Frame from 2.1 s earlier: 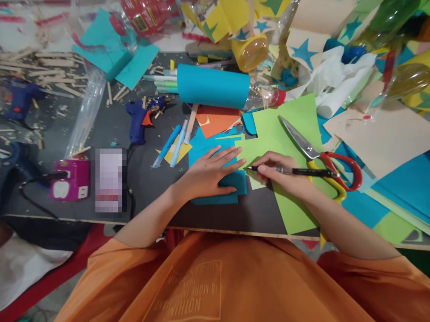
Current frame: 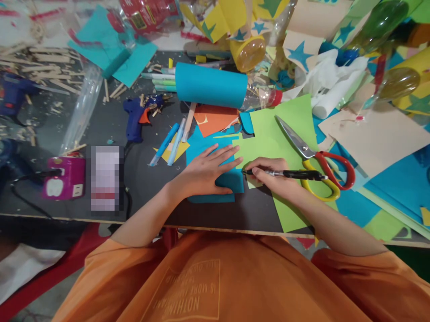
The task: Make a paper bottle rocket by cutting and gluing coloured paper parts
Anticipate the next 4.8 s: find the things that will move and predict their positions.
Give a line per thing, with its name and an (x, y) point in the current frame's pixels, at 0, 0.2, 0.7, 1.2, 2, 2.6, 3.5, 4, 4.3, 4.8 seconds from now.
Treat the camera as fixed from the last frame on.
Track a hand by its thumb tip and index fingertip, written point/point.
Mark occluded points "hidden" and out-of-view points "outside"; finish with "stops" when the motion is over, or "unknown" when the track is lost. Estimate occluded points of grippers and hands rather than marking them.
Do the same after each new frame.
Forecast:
black pen: (285, 174) (284, 174) (308, 169) (273, 144) (283, 133) stops
blue paper sheet: (214, 173) (214, 173) (214, 173) (214, 173) (215, 173) (265, 195) (244, 150) (251, 161) (247, 170) (249, 173)
right hand: (253, 171)/(246, 175) (252, 171)/(246, 177) (269, 151)/(264, 151) (238, 180)/(247, 174) (241, 182)/(248, 185) (286, 174)/(284, 171) (266, 156)/(254, 135) (258, 159)/(255, 140) (247, 169)/(246, 147) (257, 150)/(253, 157)

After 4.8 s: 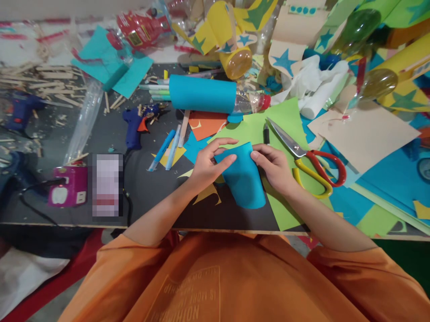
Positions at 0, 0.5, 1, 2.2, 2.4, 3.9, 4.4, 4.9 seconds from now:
blue paper sheet: (242, 174) (245, 172) (241, 181) (243, 187) (243, 192) (219, 164) (237, 154) (239, 153)
left hand: (238, 154)/(236, 147) (238, 154)/(215, 167) (235, 152)/(232, 154) (237, 160)/(230, 166) (243, 164)/(231, 170) (201, 128)/(189, 143) (201, 122)/(187, 140) (208, 127)/(209, 141)
right hand: (247, 152)/(245, 158) (250, 151)/(249, 152) (240, 160)/(244, 160) (238, 162)/(242, 167) (239, 163)/(243, 168) (250, 153)/(257, 160) (280, 131)/(274, 146) (262, 146)/(266, 132)

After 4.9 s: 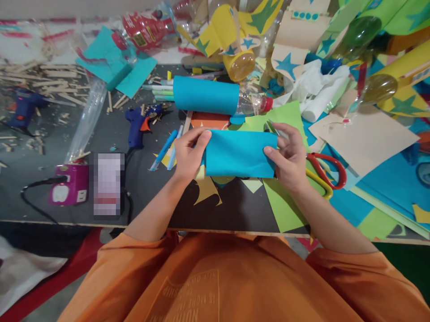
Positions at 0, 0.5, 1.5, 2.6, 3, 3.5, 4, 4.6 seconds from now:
blue paper sheet: (241, 154) (252, 137) (239, 134) (228, 142) (225, 141) (224, 143) (222, 144) (226, 147)
scissors with red and yellow handles: (310, 161) (310, 161) (310, 161) (302, 158) (304, 156) (332, 167) (311, 172) (306, 172)
left hand: (210, 128)/(211, 142) (203, 130)/(206, 116) (185, 116)/(210, 109) (209, 155)/(211, 138) (206, 154)/(208, 137) (201, 159)/(197, 130) (200, 160)/(196, 131) (201, 161)/(201, 134)
right hand: (264, 147)/(268, 134) (272, 152)/(272, 133) (257, 170)/(252, 179) (310, 175)/(303, 152) (307, 171)/(305, 154) (326, 180)/(322, 162) (314, 192)/(303, 174) (309, 193)/(299, 176)

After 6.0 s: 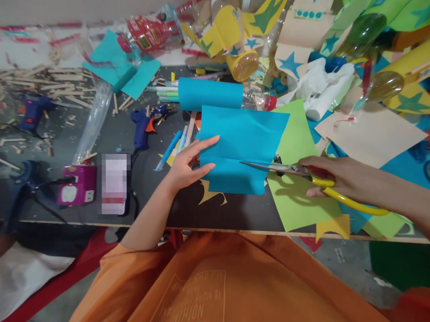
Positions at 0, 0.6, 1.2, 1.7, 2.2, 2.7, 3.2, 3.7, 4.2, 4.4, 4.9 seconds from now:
blue paper sheet: (241, 148) (242, 149) (244, 151) (245, 151) (249, 156) (249, 156) (249, 157) (249, 157) (241, 134) (221, 129) (209, 137)
scissors with red and yellow handles: (298, 171) (295, 170) (285, 169) (284, 167) (278, 170) (279, 172) (272, 171) (270, 171) (283, 170) (306, 162) (311, 158)
left hand: (216, 166)/(218, 140) (218, 167)/(222, 141) (221, 168)/(225, 143) (223, 169)/(227, 145) (226, 173)/(232, 148) (225, 172)/(232, 147) (228, 175)/(235, 149) (228, 174)/(236, 150) (218, 162)/(221, 136) (204, 142)/(206, 130) (186, 136)/(187, 133)
right hand: (300, 191)/(294, 175) (298, 189)/(292, 174) (286, 189)/(281, 170) (291, 186)/(283, 166) (277, 186)/(273, 169) (280, 189)/(275, 174) (269, 187)/(270, 175) (268, 182)/(271, 177) (281, 184)/(281, 171) (295, 171)/(303, 165) (307, 177)/(304, 151)

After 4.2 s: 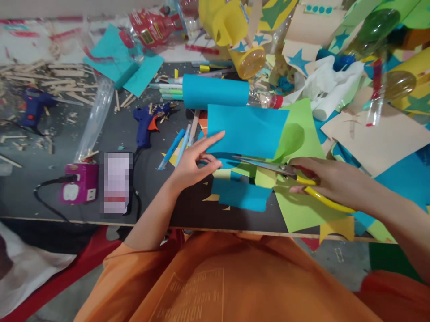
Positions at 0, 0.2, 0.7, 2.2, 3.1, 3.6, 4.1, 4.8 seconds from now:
blue paper sheet: (246, 133) (225, 128) (213, 136) (230, 152) (249, 140) (245, 144) (244, 152) (244, 154)
scissors with red and yellow handles: (289, 171) (312, 162) (318, 159) stops
left hand: (223, 162)/(225, 136) (208, 141)/(210, 129) (189, 135)/(191, 132) (211, 139)/(208, 127) (239, 146)/(236, 146) (237, 146)/(233, 129) (236, 146)/(240, 140) (237, 146)/(238, 147)
right hand: (287, 185)/(285, 171) (301, 172)/(308, 166) (313, 178)/(310, 152) (248, 157)/(242, 135) (250, 150)/(269, 169) (254, 145)/(265, 136) (253, 144)/(252, 147) (253, 146)/(254, 151)

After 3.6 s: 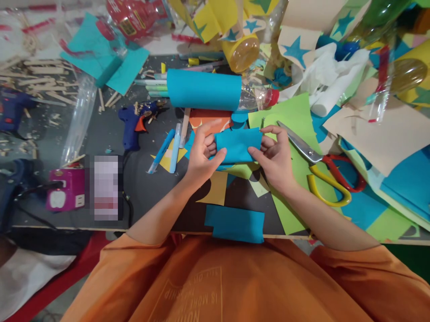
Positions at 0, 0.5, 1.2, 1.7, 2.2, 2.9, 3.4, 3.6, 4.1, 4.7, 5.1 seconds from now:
blue paper sheet: (239, 146) (237, 155) (237, 157) (242, 163) (231, 155) (243, 143) stops
left hand: (230, 148)/(225, 129) (229, 148)/(233, 141) (230, 147)/(232, 149) (235, 156)/(238, 147) (226, 145)/(216, 120) (228, 147)/(228, 146) (229, 146)/(232, 141) (229, 148)/(232, 138) (232, 152)/(232, 133) (230, 157)/(231, 126) (233, 163)/(232, 123)
right hand: (247, 147)/(259, 136) (246, 146)/(247, 148) (246, 148)/(249, 152) (244, 151)/(248, 159) (241, 156)/(250, 163) (254, 143)/(258, 153) stops

